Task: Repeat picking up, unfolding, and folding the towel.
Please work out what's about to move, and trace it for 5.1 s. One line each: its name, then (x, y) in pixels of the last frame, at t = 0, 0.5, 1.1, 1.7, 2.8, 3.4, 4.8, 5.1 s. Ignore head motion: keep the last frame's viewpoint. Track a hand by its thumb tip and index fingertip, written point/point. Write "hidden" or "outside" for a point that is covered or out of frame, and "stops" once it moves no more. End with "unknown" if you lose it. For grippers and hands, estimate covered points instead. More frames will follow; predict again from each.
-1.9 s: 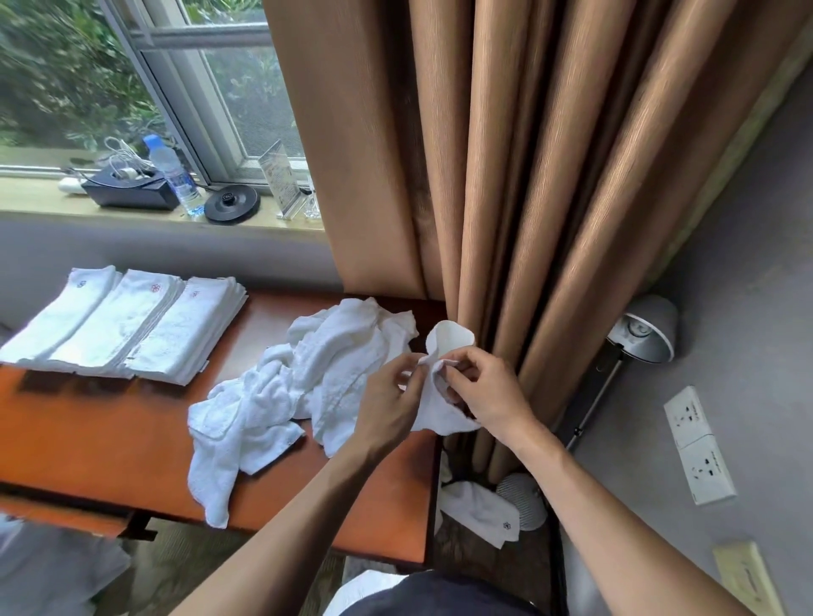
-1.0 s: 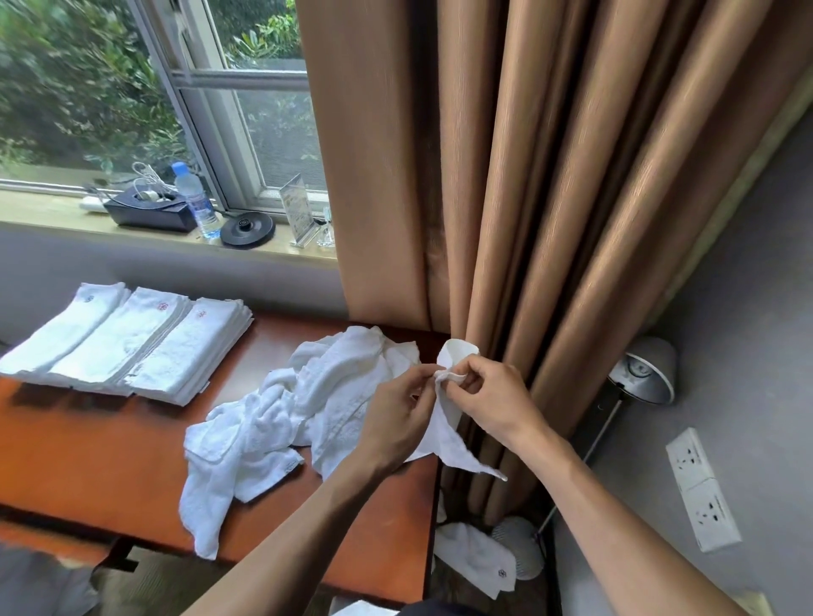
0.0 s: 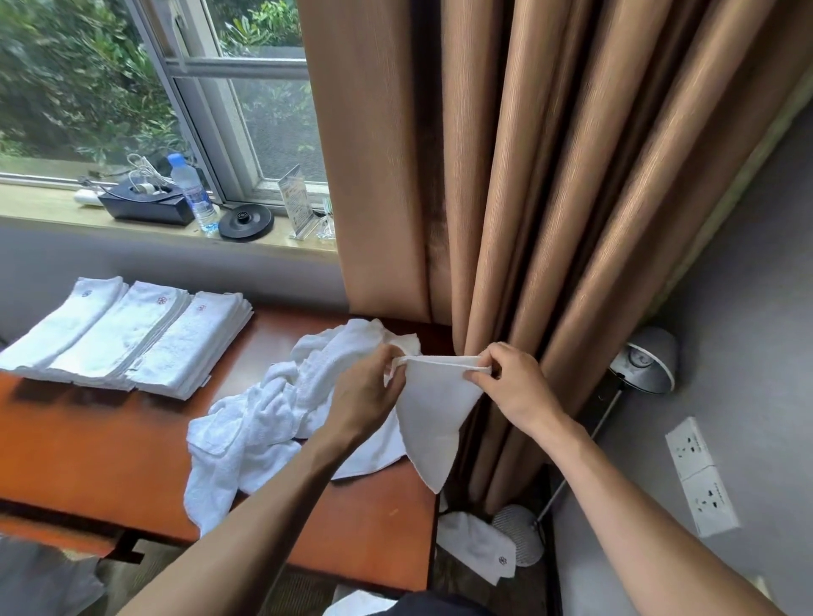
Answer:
white towel with red flower and label: (434, 413) (445, 417) (433, 415) (455, 422) (427, 402) (436, 399) (437, 432) (442, 431)
left hand: (403, 363)/(398, 363) (407, 363)/(406, 370) (407, 373)/(387, 341) (430, 355)/(436, 357) (349, 339)/(353, 341) (350, 354)/(355, 356) (449, 382)/(447, 386) (433, 369)/(422, 360)
right hand: (466, 372)/(484, 375) (480, 375)/(483, 378) (447, 379)/(447, 355) (453, 392)/(455, 388) (517, 428)/(503, 413) (533, 407)/(535, 393) (467, 403)/(460, 397) (433, 416)/(441, 394)

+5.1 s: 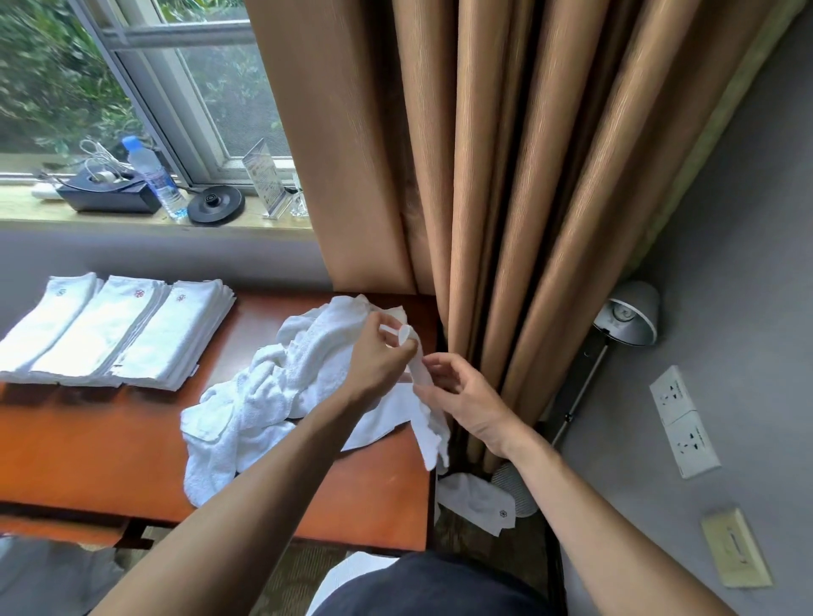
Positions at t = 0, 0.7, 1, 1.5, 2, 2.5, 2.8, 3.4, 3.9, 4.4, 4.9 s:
white towel with red flower and label: (426, 400) (426, 398) (433, 375) (420, 384) (422, 387) (432, 384) (435, 391) (434, 393) (424, 384) (403, 436) (311, 414)
left hand: (412, 341)/(401, 332) (392, 345)/(391, 331) (390, 332)/(397, 333) (388, 330)/(387, 331) (384, 331)/(382, 333) (390, 338)/(389, 340) (387, 342)/(385, 342) (409, 348)/(407, 347) (408, 383)/(402, 381) (426, 381)/(429, 376) (286, 402)/(284, 390)
right hand: (415, 387)/(422, 364) (457, 350)/(447, 354) (469, 343)/(453, 346) (464, 348)/(447, 350) (461, 359)/(473, 345) (468, 354)/(472, 350) (468, 352)/(471, 354) (465, 360)/(467, 334) (448, 331)/(444, 332) (434, 392)/(427, 382) (309, 403)/(301, 402)

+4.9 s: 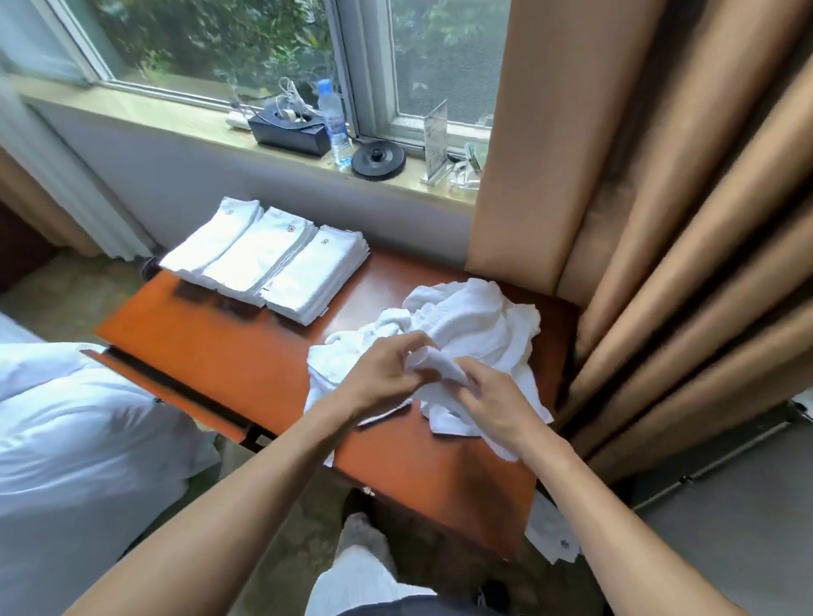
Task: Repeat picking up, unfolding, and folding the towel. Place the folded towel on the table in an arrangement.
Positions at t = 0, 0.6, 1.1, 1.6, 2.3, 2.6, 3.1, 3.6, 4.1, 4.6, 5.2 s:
white towel with red flower and label: (451, 394) (315, 358) (293, 306) (276, 272) (309, 282) (313, 284) (321, 283) (312, 270) stops
left hand: (431, 375)/(432, 363) (272, 314)/(294, 322) (240, 271)/(246, 272) (237, 232)/(243, 232) (297, 231)/(298, 236) (302, 230)/(304, 238) (302, 233)/(307, 233) (266, 279)/(279, 269) (255, 301)/(269, 282) (270, 350)/(289, 326) (365, 401)/(388, 375)
right hand: (449, 382)/(442, 378) (302, 301)/(284, 296) (288, 280)/(286, 280) (281, 243)/(275, 237) (328, 238)/(321, 238) (334, 239)/(332, 246) (336, 238)/(339, 245) (287, 299)/(296, 285) (277, 313)/(289, 302) (305, 359)/(314, 342) (414, 422)/(426, 401)

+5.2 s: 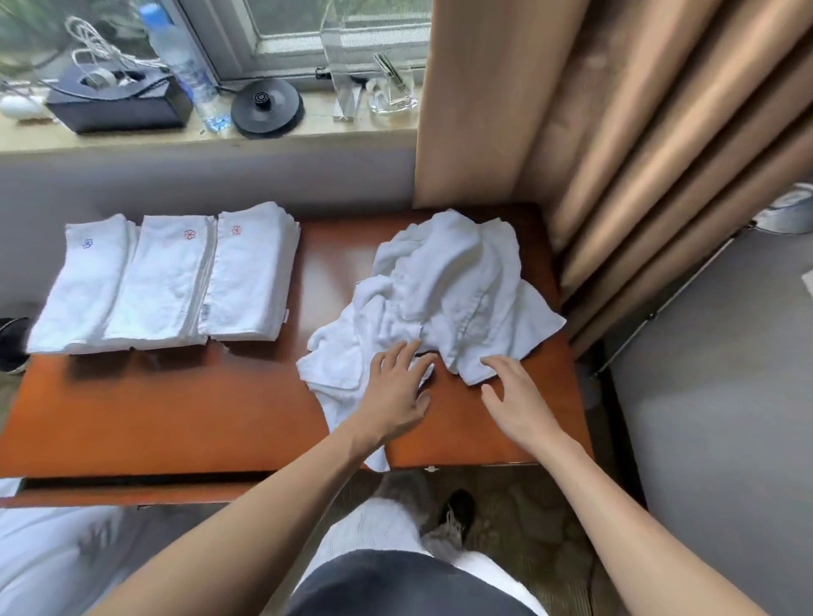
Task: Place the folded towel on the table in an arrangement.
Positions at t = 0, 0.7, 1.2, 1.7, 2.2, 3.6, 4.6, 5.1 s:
white towel with red flower: (445, 273) (445, 273) (445, 273) (463, 271) (505, 276) (543, 270) (545, 277) (554, 285)
left hand: (425, 390)/(432, 352) (439, 339)/(444, 314) (467, 330)/(457, 303) (498, 297)/(487, 290) (522, 249)/(525, 216) (573, 223)/(581, 217) (590, 226)/(592, 210) (595, 223)/(612, 198)
right hand: (485, 386)/(481, 361) (478, 310)/(470, 298) (486, 293)/(472, 281) (529, 274)/(509, 261) (568, 235)/(559, 215) (609, 220)/(591, 215) (603, 224)/(627, 215) (605, 220)/(635, 211)

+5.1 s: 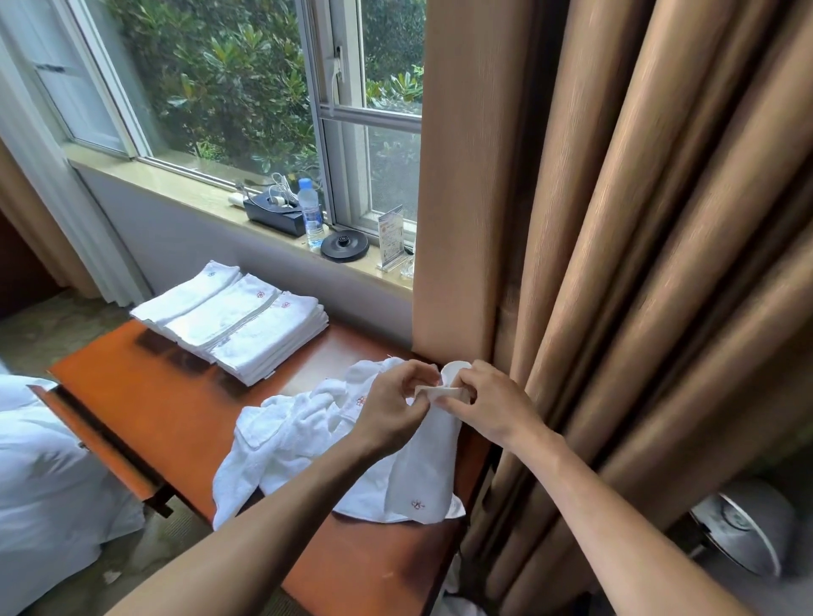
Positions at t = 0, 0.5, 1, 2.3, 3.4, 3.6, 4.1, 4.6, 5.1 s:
white towel with red flower: (427, 451) (419, 422) (408, 431) (367, 454) (380, 441) (371, 442) (304, 450) (151, 397) (96, 370)
left hand: (418, 393)/(436, 379) (386, 372)/(406, 372) (407, 367)/(420, 356) (393, 413)/(379, 422) (362, 411)/(355, 416) (356, 399)/(357, 398) (271, 422)/(266, 413) (113, 366)/(113, 366) (45, 332)/(58, 325)
right hand: (433, 397)/(460, 402) (461, 387)/(472, 387) (428, 389)/(433, 383) (416, 427)/(418, 409) (406, 408)/(402, 417) (386, 403)/(389, 418) (328, 400)/(309, 405) (172, 359)/(162, 366) (120, 318)/(127, 334)

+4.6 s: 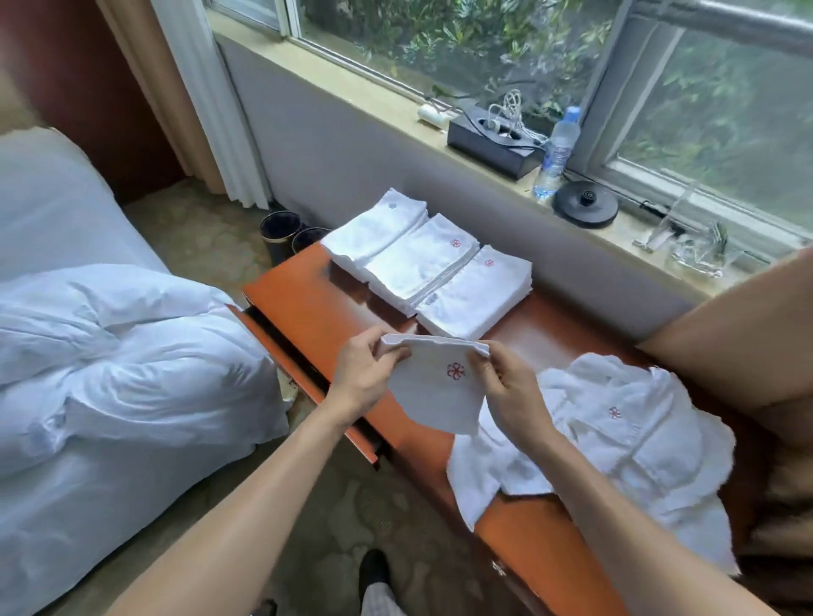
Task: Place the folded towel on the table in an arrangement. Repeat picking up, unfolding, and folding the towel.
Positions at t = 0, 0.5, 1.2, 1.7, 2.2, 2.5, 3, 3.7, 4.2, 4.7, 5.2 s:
white towel with red flower: (438, 384) (363, 333) (273, 229) (287, 174) (318, 164) (340, 172) (359, 194) (360, 199) (353, 198) stops
left hand: (408, 346)/(407, 345) (326, 287)/(343, 283) (267, 205)/(268, 204) (283, 142)/(285, 143) (323, 131)/(325, 132) (351, 143)/(353, 148) (374, 175)/(376, 179) (338, 222)/(340, 219) (326, 232)/(338, 215) (322, 232)/(335, 223) (345, 275)/(365, 264)
right hand: (479, 350)/(466, 356) (408, 284)/(414, 305) (323, 219)/(315, 222) (336, 162)/(328, 160) (369, 152)/(364, 154) (388, 164)/(384, 167) (396, 186)/(394, 190) (366, 233)/(370, 243) (359, 237)/(363, 241) (354, 249)/(360, 247) (371, 298)/(381, 293)

